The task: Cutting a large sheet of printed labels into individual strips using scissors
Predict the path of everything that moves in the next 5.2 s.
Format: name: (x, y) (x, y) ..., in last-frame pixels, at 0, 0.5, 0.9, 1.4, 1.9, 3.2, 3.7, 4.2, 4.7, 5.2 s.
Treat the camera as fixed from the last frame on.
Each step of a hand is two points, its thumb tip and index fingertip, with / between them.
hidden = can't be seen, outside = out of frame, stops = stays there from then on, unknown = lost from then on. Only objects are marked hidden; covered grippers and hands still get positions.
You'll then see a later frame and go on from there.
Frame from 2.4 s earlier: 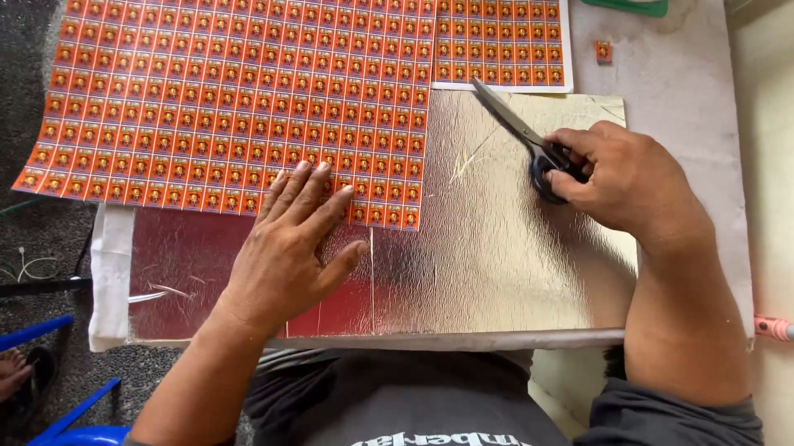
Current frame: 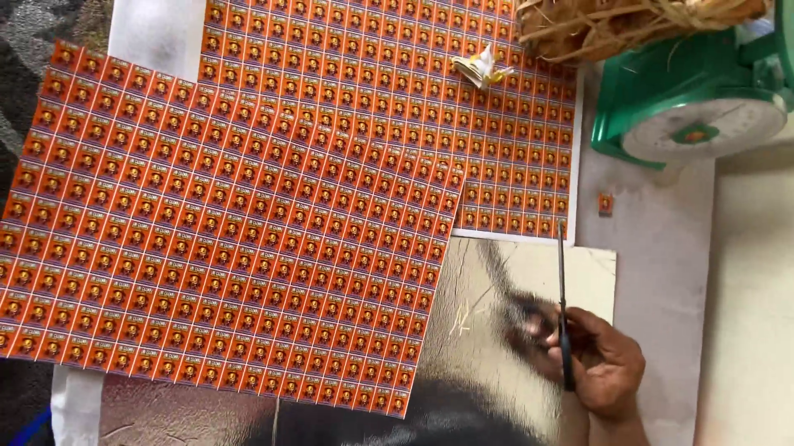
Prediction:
black-handled scissors: (563, 310) (539, 273) (534, 230) (527, 226) (533, 212) (500, 234) (524, 227) (480, 229) (478, 250) (474, 235)
large borderless orange label sheet: (238, 235) (238, 235) (238, 235) (254, 198) (265, 232) (259, 258) (273, 234) (260, 228) (253, 263) (228, 256)
right hand: (550, 354)/(562, 312) (536, 311)/(544, 273) (534, 266)/(540, 235) (533, 260)/(535, 226) (533, 244)/(538, 212) (459, 292)/(484, 256) (470, 299)/(496, 260) (445, 293)/(466, 254) (451, 326)/(466, 271) (449, 298)/(460, 255)

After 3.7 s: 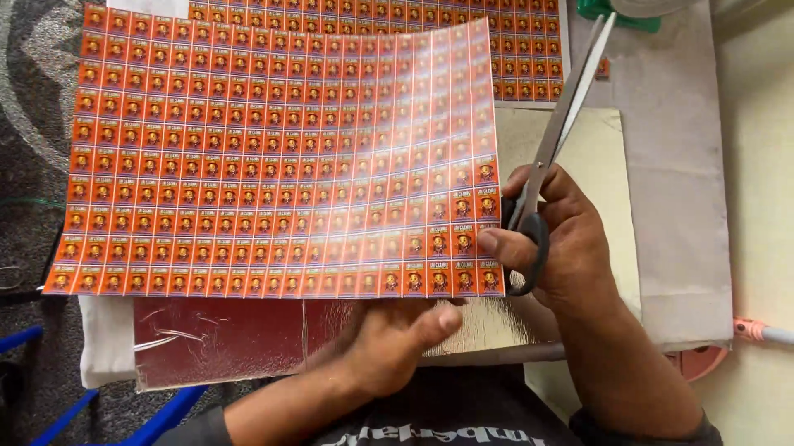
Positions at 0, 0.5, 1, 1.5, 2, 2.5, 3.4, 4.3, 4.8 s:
black-handled scissors: (542, 167) (494, 170) (491, 194) (486, 180) (507, 293) (469, 311) (449, 235) (457, 238) (457, 165)
large borderless orange label sheet: (283, 161) (267, 161) (262, 195) (233, 192) (227, 194) (226, 196) (218, 154) (235, 159) (227, 80)
left hand: (455, 310)/(470, 258) (435, 266)/(431, 292) (442, 292)/(446, 246) (412, 251)/(426, 264) (414, 259)/(416, 240) (420, 246)/(377, 307) (413, 196)/(407, 177) (425, 193)/(425, 168) (421, 125)/(425, 105)
right hand: (482, 242)/(510, 203) (455, 237)/(479, 198) (460, 270)/(477, 216) (458, 244)/(470, 201) (484, 350)/(475, 296) (465, 359)/(446, 304) (436, 285)/(434, 234) (445, 275)/(443, 226) (446, 213)/(442, 166)

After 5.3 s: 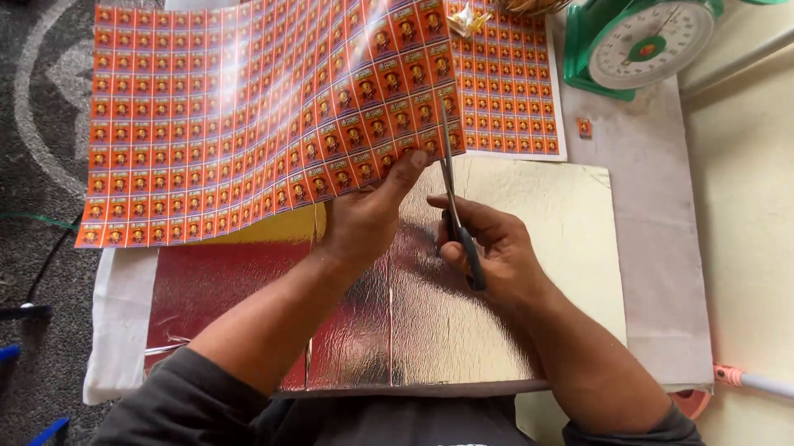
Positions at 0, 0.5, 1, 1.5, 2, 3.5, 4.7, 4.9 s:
left hand: (430, 157)/(419, 132) (432, 159)/(423, 143) (430, 162)/(421, 147) (430, 162)/(423, 146) (430, 161)/(423, 145) (427, 170)/(420, 152) stops

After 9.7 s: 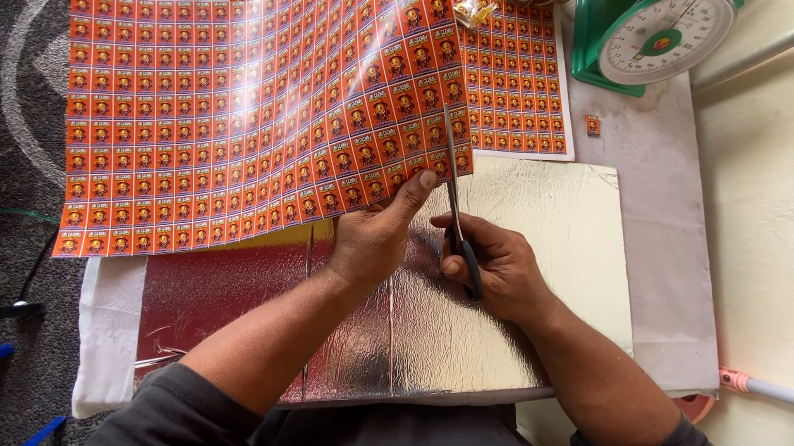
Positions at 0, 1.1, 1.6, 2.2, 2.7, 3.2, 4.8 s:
black-handled scissors: (455, 216) (459, 213) (458, 211) (458, 211) (459, 210) (458, 210) (473, 222)
large borderless orange label sheet: (257, 107) (261, 117) (261, 116) (261, 116) (261, 117) (260, 117) (296, 122)
left hand: (429, 177)/(421, 160) (436, 180)/(427, 165) (434, 181)/(429, 165) (433, 186)/(428, 169) (433, 189)/(426, 171) (437, 185)/(429, 168) outside
right hand: (443, 261)/(440, 222) (446, 258)/(443, 221) (446, 257)/(442, 220) (444, 258)/(441, 223) (445, 258)/(443, 223) (443, 259)/(442, 222) (469, 277)/(458, 229)

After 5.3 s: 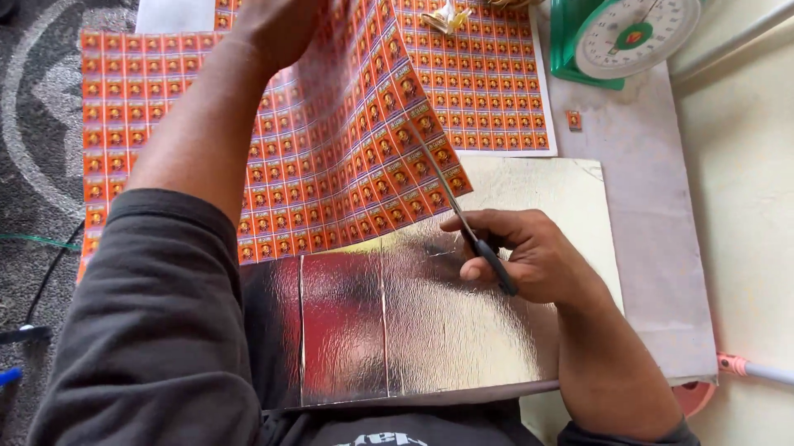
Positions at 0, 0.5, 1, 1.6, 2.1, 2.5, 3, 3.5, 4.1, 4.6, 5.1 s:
black-handled scissors: (459, 217) (485, 259) (490, 292) (489, 301) (488, 296) stops
large borderless orange label sheet: (269, 170) (255, 208) (260, 230) stops
right hand: (461, 276)/(447, 230) (480, 306)/(468, 275) (484, 335)/(471, 305) (481, 345)/(467, 305) (479, 338)/(466, 300) (478, 339)/(465, 300) (477, 338)/(464, 301) (476, 338)/(463, 300) (476, 338)/(464, 299) (477, 333)/(466, 295) (476, 332)/(466, 291)

